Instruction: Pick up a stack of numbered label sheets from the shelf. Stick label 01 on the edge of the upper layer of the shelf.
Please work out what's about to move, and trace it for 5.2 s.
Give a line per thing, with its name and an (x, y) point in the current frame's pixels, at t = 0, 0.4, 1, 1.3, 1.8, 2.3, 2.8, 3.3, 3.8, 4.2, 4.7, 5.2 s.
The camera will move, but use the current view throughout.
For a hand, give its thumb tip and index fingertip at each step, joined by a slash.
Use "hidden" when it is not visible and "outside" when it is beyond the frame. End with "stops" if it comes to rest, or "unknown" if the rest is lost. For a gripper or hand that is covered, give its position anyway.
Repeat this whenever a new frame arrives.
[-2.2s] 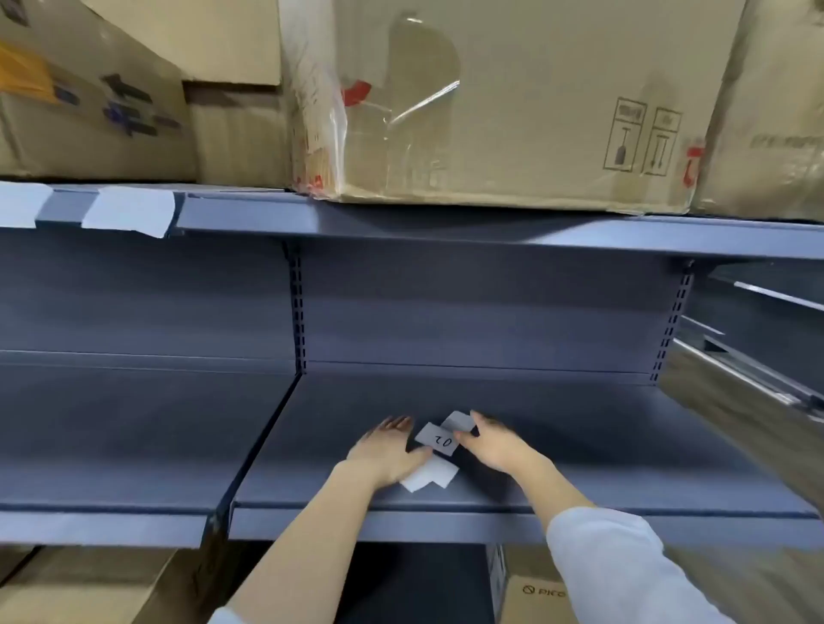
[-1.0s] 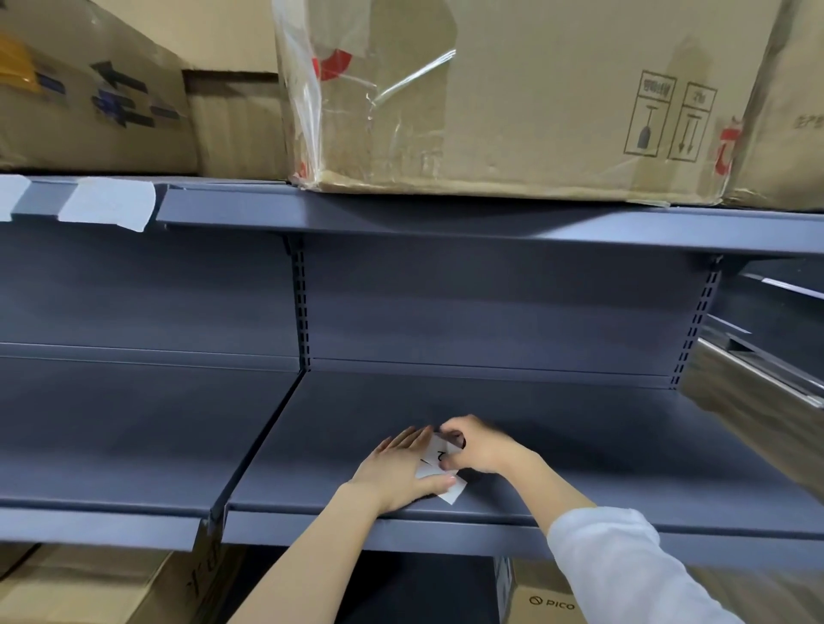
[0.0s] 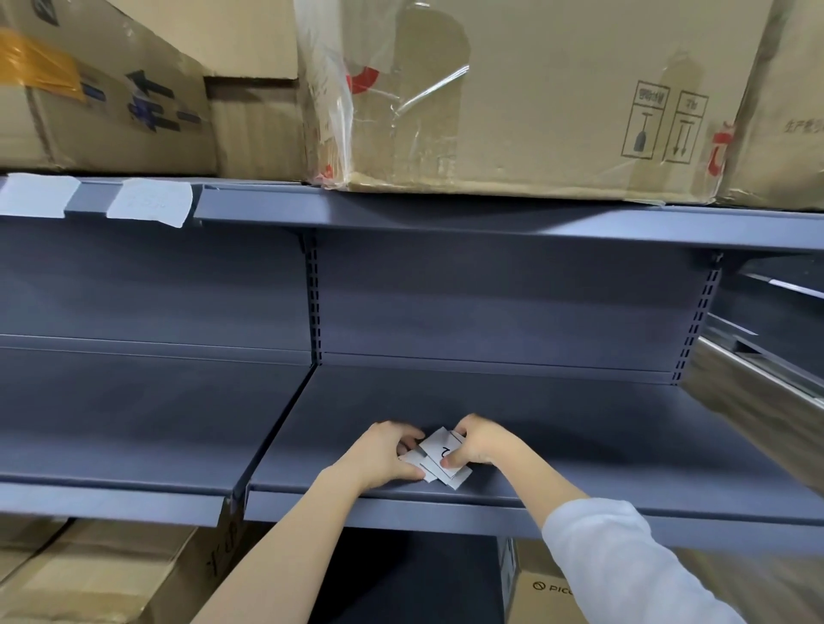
stack of white numbered labels: (439, 459) (440, 466) (452, 471) (460, 471) (636, 473) hidden hidden hidden hidden hidden hidden hidden
white label 02: (442, 449) (437, 457) (449, 459) (461, 456) (637, 461) hidden hidden hidden hidden hidden hidden hidden
left hand: (424, 471)/(426, 433) (427, 476)/(429, 433) (437, 480)/(442, 421) (446, 449)/(447, 447) (608, 456)/(612, 448) unknown
right hand: (438, 461)/(453, 449) (440, 470)/(453, 453) (452, 473)/(450, 455) (459, 471)/(450, 455) (628, 470)/(626, 474) unknown

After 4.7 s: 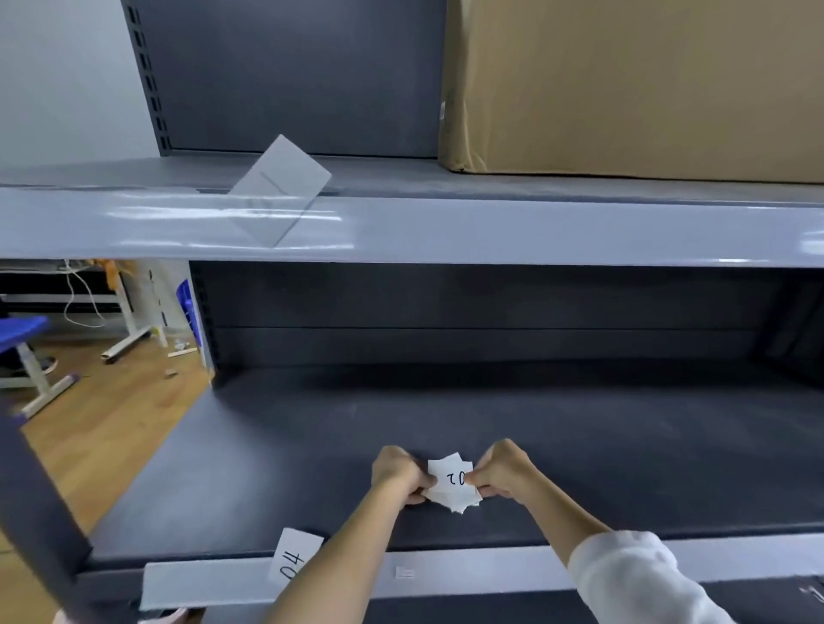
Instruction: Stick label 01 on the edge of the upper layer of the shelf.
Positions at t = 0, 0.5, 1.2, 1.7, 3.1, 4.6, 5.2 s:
white label 01: (278, 190) (278, 190) (278, 190) (278, 190) (283, 193) (318, 217) (314, 218)
left hand: (434, 486)/(434, 476) (432, 470)/(412, 454) (411, 461)/(395, 454) (294, 539)/(291, 540) (231, 174)/(248, 170) (276, 178)/(285, 189) (270, 185)/(285, 199)
right hand: (467, 473)/(472, 479) (456, 481)/(479, 475) (466, 472)/(479, 476) (388, 559)/(371, 573) (292, 120)/(291, 139) (354, 193)/(351, 202) (353, 193)/(351, 207)

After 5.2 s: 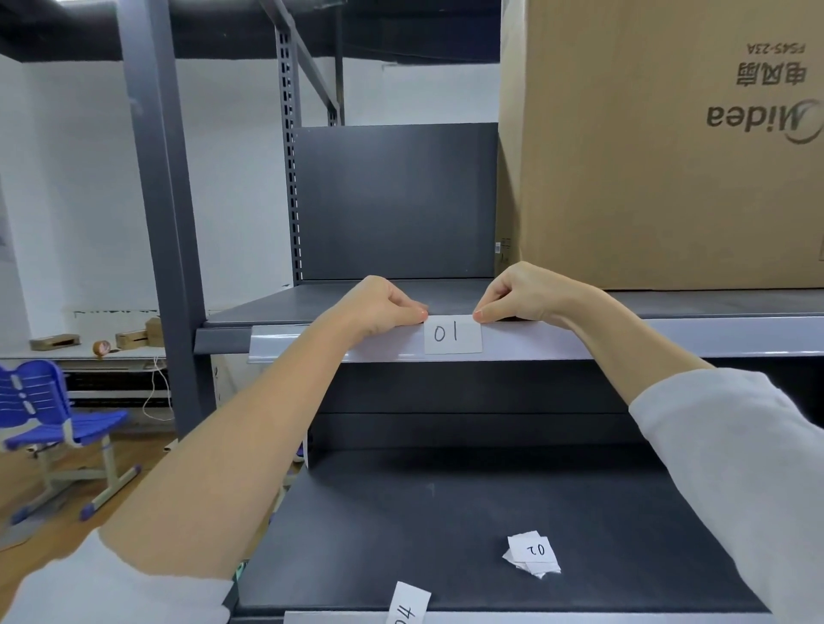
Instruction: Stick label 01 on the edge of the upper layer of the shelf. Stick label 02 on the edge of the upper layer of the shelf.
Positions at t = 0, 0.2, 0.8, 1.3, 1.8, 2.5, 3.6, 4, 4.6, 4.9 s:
white label 02: (534, 549) (534, 549) (534, 549) (534, 549) (534, 549) (526, 547) (746, 618) (820, 575) outside outside
left hand: (425, 315)/(428, 322) (426, 313)/(428, 318) (399, 318)/(397, 290) (488, 590)/(464, 537) (500, 565)/(484, 527) (514, 560)/(507, 526) outside/(711, 598) (811, 600)/(768, 577) outside outside
right hand: (473, 318)/(476, 327) (473, 316)/(475, 324) (536, 309)/(524, 304) (660, 553)/(648, 557) (597, 548)/(590, 532) (547, 554)/(528, 528) outside/(759, 594) outside outside outside

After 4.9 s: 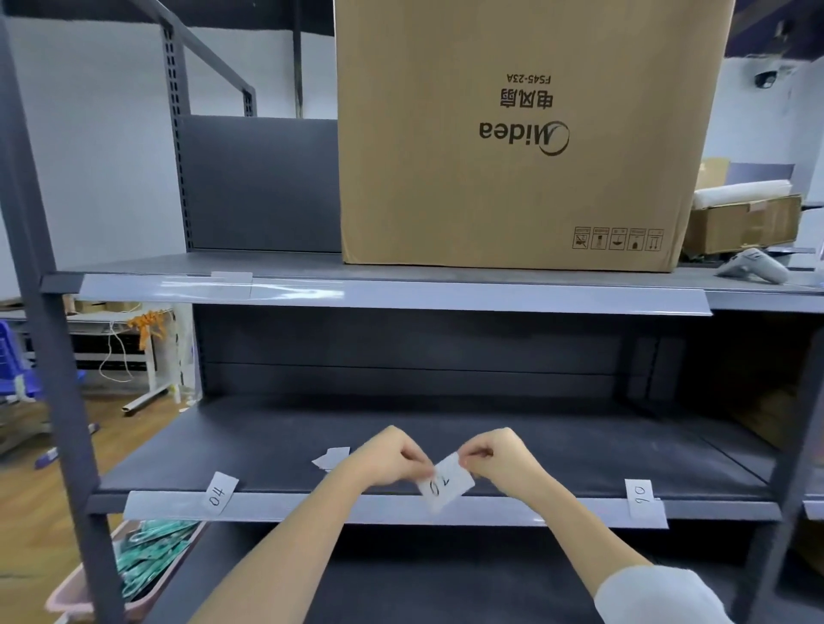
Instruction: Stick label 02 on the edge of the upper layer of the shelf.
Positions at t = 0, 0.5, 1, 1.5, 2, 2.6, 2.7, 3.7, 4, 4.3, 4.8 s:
white label 02: (445, 481) (445, 446) (432, 336) (438, 276) (452, 270) (447, 276) (448, 282) (446, 291) stops
left hand: (434, 467)/(437, 476) (424, 427)/(429, 437) (419, 315)/(419, 321) (426, 257)/(427, 263) (417, 284)/(420, 284) (417, 278)/(421, 282) (416, 278)/(419, 283) (422, 276)/(431, 276) (421, 277)/(430, 276) (422, 274)/(431, 274) (363, 342)/(364, 315)
right hand: (465, 460)/(456, 468) (467, 431)/(457, 438) (453, 325)/(450, 332) (457, 268)/(454, 273) (470, 263)/(466, 268) (461, 267)/(460, 270) (460, 272)/(460, 274) (462, 278)/(457, 282) (461, 280)/(457, 284) (462, 279)/(457, 283) (428, 325)/(424, 331)

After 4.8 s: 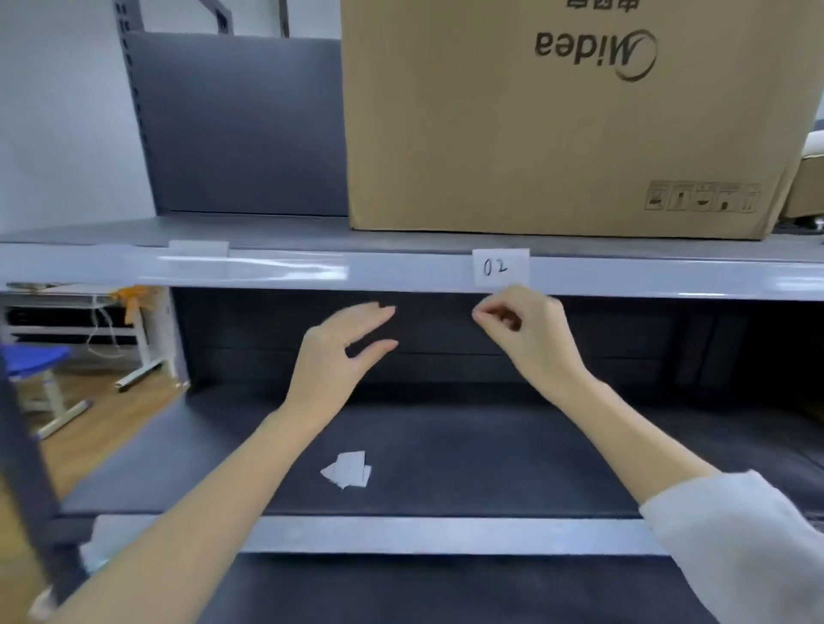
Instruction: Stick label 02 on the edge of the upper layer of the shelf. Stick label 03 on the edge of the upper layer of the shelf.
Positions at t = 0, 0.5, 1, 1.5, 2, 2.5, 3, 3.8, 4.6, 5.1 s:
stack of white numbered labels: (348, 470) (348, 470) (348, 470) (348, 469) (349, 459) (359, 453) (370, 475) hidden hidden hidden
white label 05: hidden hidden hidden hidden hidden (359, 457) (373, 480) (404, 464) (414, 476) (414, 476)
left hand: (390, 341)/(389, 303) (294, 499)/(290, 454) (322, 477)/(326, 449) (333, 480)/(340, 457) (341, 461)/(343, 453) (348, 446)/(349, 434) (362, 466)/(360, 463) (316, 452)/(324, 458) (367, 488)/(349, 458) (357, 479)/(358, 449)
right hand: (479, 316)/(474, 324) (408, 467)/(405, 432) (380, 469)/(380, 443) (348, 481)/(348, 456) (377, 513)/(367, 492) (372, 444)/(369, 457) (376, 474)/(375, 458) (414, 462)/(411, 463) (391, 456)/(387, 460) (387, 460)/(389, 469)

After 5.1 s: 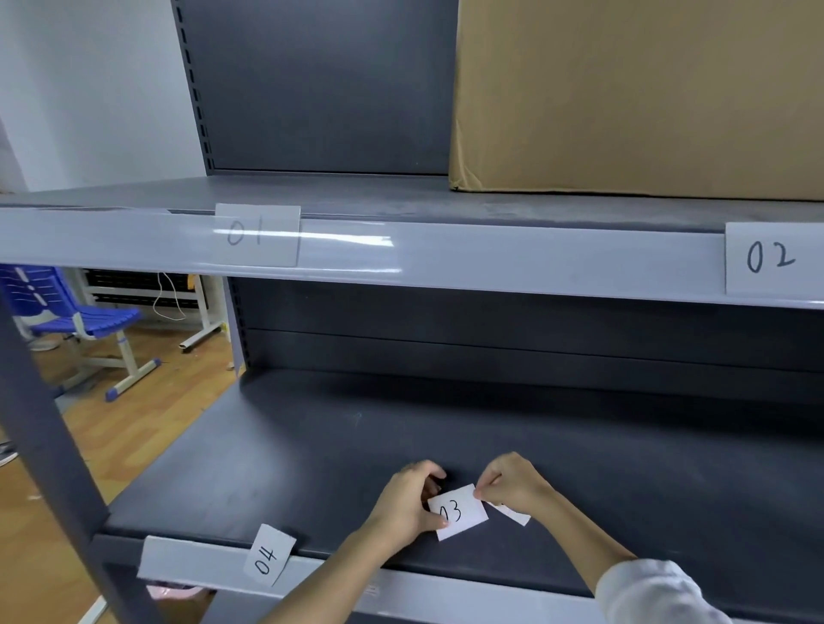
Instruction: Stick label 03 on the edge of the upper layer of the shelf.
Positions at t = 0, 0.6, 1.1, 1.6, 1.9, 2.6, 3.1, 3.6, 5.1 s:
white label 03: (457, 511) (474, 504) (536, 543) outside outside outside outside outside outside
left hand: (447, 518)/(444, 475) (445, 496)/(446, 497) (494, 519)/(505, 524) outside outside outside outside outside outside
right hand: (481, 493)/(483, 504) (493, 485)/(494, 495) (562, 522)/(562, 530) outside outside outside outside outside outside

